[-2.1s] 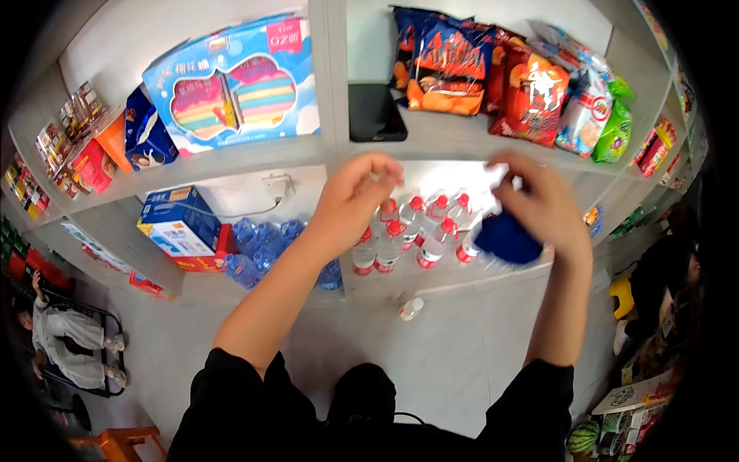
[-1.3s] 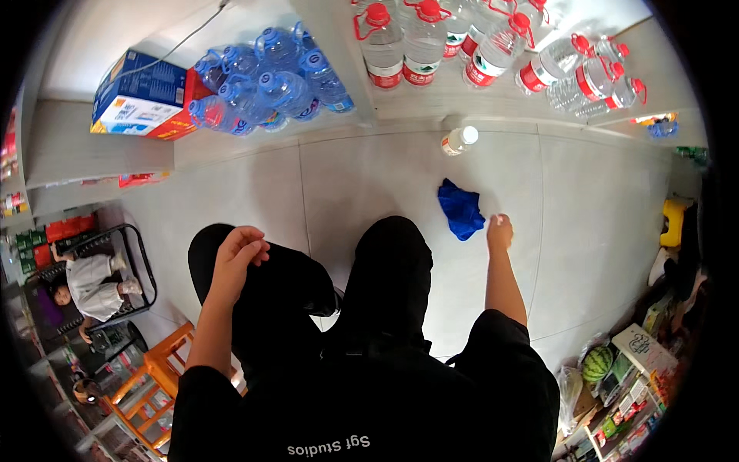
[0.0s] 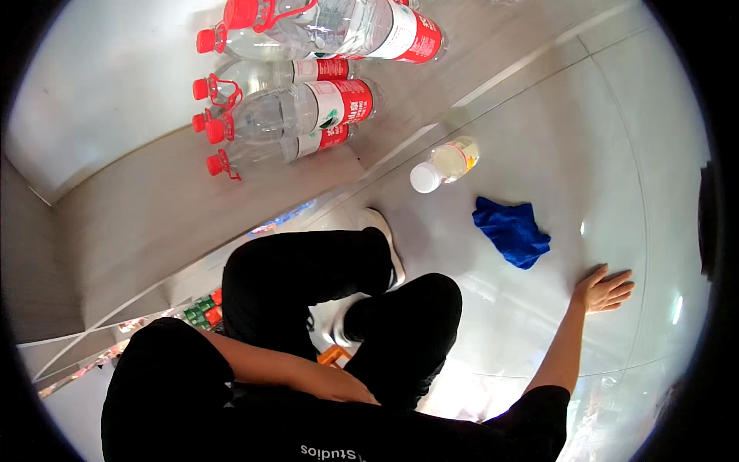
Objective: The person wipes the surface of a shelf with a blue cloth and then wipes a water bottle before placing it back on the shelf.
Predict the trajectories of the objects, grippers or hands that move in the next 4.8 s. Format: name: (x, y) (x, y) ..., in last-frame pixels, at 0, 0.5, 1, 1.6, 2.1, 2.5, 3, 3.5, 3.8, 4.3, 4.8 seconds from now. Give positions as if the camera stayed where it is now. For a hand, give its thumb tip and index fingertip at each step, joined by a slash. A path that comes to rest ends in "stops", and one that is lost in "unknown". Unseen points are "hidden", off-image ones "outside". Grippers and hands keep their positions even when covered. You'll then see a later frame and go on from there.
left hand: (355, 400)/(381, 407) (390, 347)/(416, 353) (394, 371)/(400, 368) (391, 391)/(392, 377) (392, 372)/(396, 366) (392, 356)/(397, 351) (269, 257)/(271, 251) (260, 214)/(260, 201) (257, 217)/(254, 204) (257, 216)/(256, 204) (259, 220)/(259, 209)
right hand: (607, 261)/(632, 268) (619, 264)/(643, 272) (615, 205)/(633, 186) (279, 302)/(286, 286) (319, 322)/(324, 314) (338, 314)/(342, 307) (263, 254)/(259, 247) (247, 213)/(246, 198) (252, 210)/(251, 192) (255, 215)/(251, 201) (263, 224)/(254, 213)

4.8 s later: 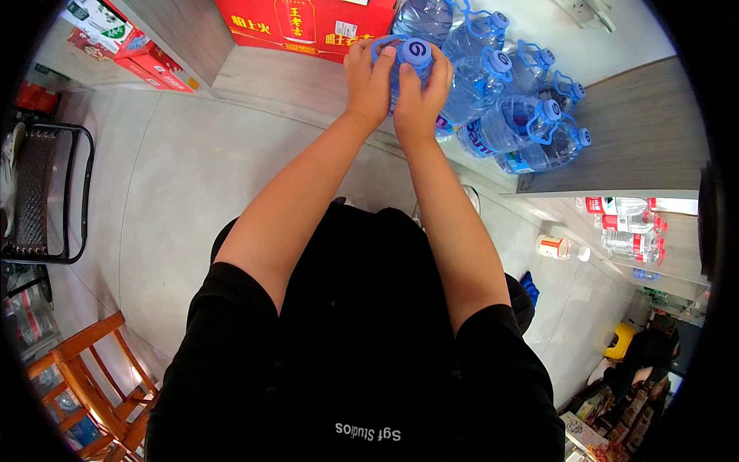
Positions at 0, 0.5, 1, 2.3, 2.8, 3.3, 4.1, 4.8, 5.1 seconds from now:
large blue-capped water bottle: (405, 75) (405, 74) (404, 70) (209, 109) (209, 122) stops
large blue-capped water bottle: (475, 87) (475, 87) (475, 87) (475, 87) (475, 87) (475, 87) (466, 91) (470, 88) (461, 103)
left hand: (389, 48)/(389, 39) (378, 52)/(394, 45) (376, 50)/(390, 42) (186, 99)/(201, 85) (180, 120)/(196, 105) (253, 127)/(261, 129) (450, 86)/(442, 59) (457, 82)/(449, 63) (440, 78)/(439, 65)
right hand: (403, 63)/(427, 44) (439, 61)/(420, 46) (443, 57)/(416, 42) (214, 78)/(217, 66) (206, 85)/(210, 88) (387, 99)/(383, 108) (465, 102)/(505, 88) (461, 97)/(496, 87) (480, 106)/(492, 90)

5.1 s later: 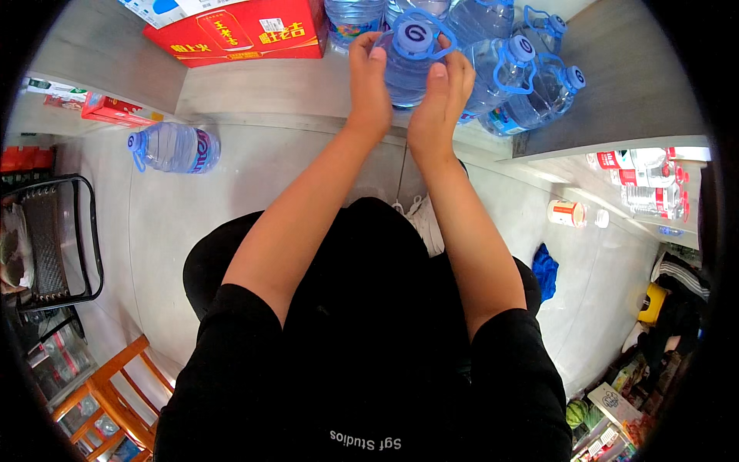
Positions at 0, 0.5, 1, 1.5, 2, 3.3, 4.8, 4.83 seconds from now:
large blue-capped water bottle: (409, 67) (412, 75) (409, 72) (403, 67) (157, 153) (171, 193) (167, 203) (167, 203)
left hand: (377, 45)/(379, 31) (372, 50)/(383, 39) (369, 52)/(379, 37) (333, 56)/(352, 37) (109, 184)/(124, 148) (140, 204)/(148, 185) (471, 66)/(468, 41) (475, 61)/(471, 36)
right hand: (427, 64)/(444, 42) (447, 68)/(441, 44) (449, 64)/(429, 39) (450, 55)/(418, 30) (143, 127)/(134, 128) (143, 182)/(147, 179) (557, 93)/(547, 75) (555, 92)/(546, 74)

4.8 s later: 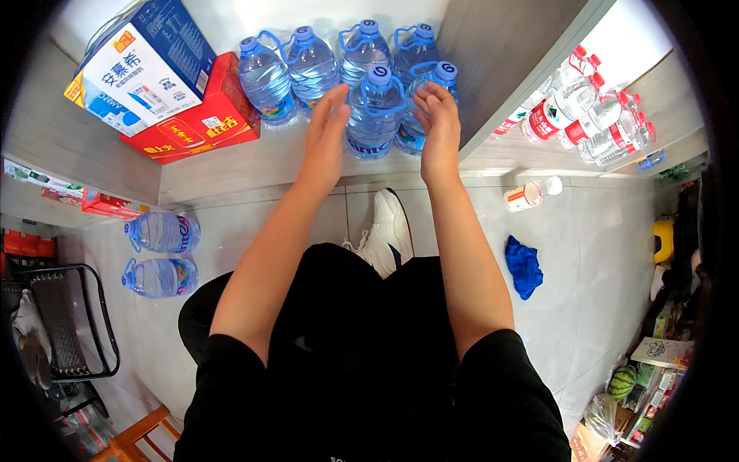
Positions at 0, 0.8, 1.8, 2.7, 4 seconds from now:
large blue-capped water bottle: (374, 113) (380, 110) (387, 139) (382, 135) (144, 325)
left hand: (347, 104)/(345, 83) (382, 107)/(365, 74) (363, 130)/(368, 108) (359, 129)/(354, 105) (119, 337)/(121, 319)
right hand: (433, 94)/(428, 81) (394, 111)/(405, 86) (415, 112)/(395, 104) (412, 108)/(387, 99) (121, 300)/(128, 301)

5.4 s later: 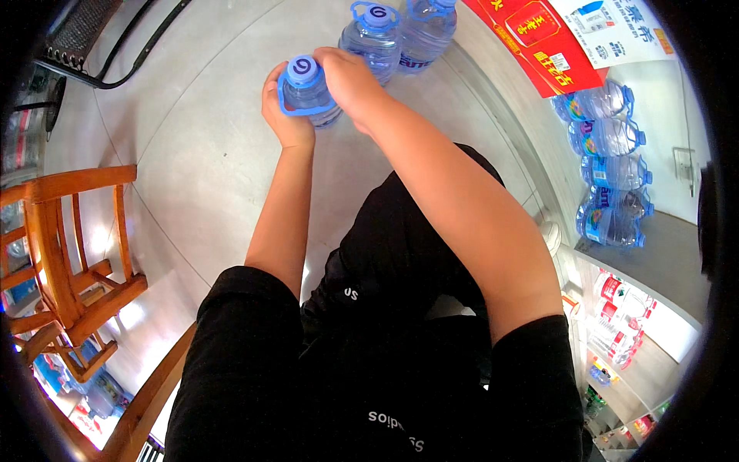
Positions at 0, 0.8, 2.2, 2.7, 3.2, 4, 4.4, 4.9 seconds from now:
large blue-capped water bottle: (618, 230) (618, 230) (611, 227) (601, 231) (602, 235) (588, 173) (376, 139) (265, 183)
left hand: (277, 76)/(280, 62) (444, 18)/(460, 7) (621, 221)/(623, 206) (615, 220)/(615, 219) (616, 224)/(617, 226) (617, 145)/(608, 130) (298, 83)/(342, 79) (219, 154)/(247, 146)
right hand: (317, 52)/(305, 62) (614, 208)/(606, 201) (620, 240)/(626, 236) (617, 240)/(617, 231) (617, 243)/(619, 228) (632, 178)/(610, 119) (427, 101)/(361, 63) (265, 150)/(247, 147)

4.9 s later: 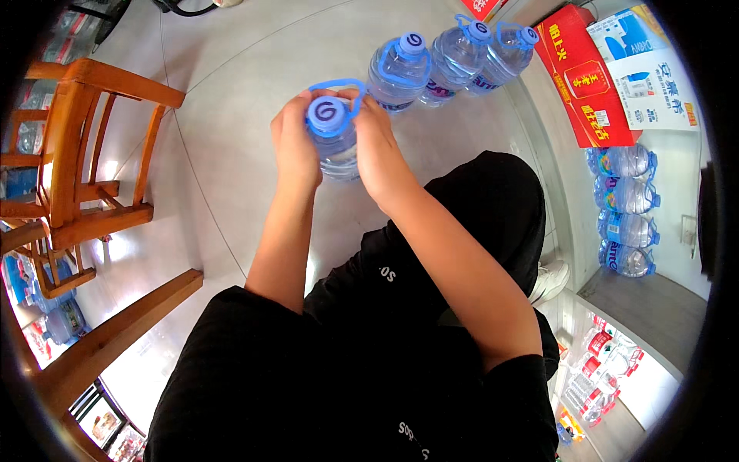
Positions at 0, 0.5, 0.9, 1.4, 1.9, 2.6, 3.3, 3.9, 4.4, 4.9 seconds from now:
large blue-capped water bottle: (335, 136) (328, 100) (328, 90) (362, 93) stops
large blue-capped water bottle: (620, 161) (620, 161) (620, 161) (620, 161) (620, 161) (622, 160) (616, 161) (585, 172) (576, 173) (587, 192)
left hand: (304, 92)/(331, 96) (294, 64)/(321, 63) (299, 58)/(326, 56) (340, 54)/(351, 38) (613, 167)/(618, 164) (658, 143)/(654, 139) (637, 161)/(635, 155) (594, 157)/(596, 174) (600, 165)/(590, 153) (612, 188)/(599, 162)
right hand: (357, 100)/(333, 95) (346, 79)/(347, 66) (350, 79)/(348, 62) (498, 150)/(478, 138) (609, 263)/(605, 255) (661, 178)/(660, 169) (636, 166)/(646, 168) (593, 200)/(600, 197) (612, 192)/(608, 177) (622, 207)/(617, 193)

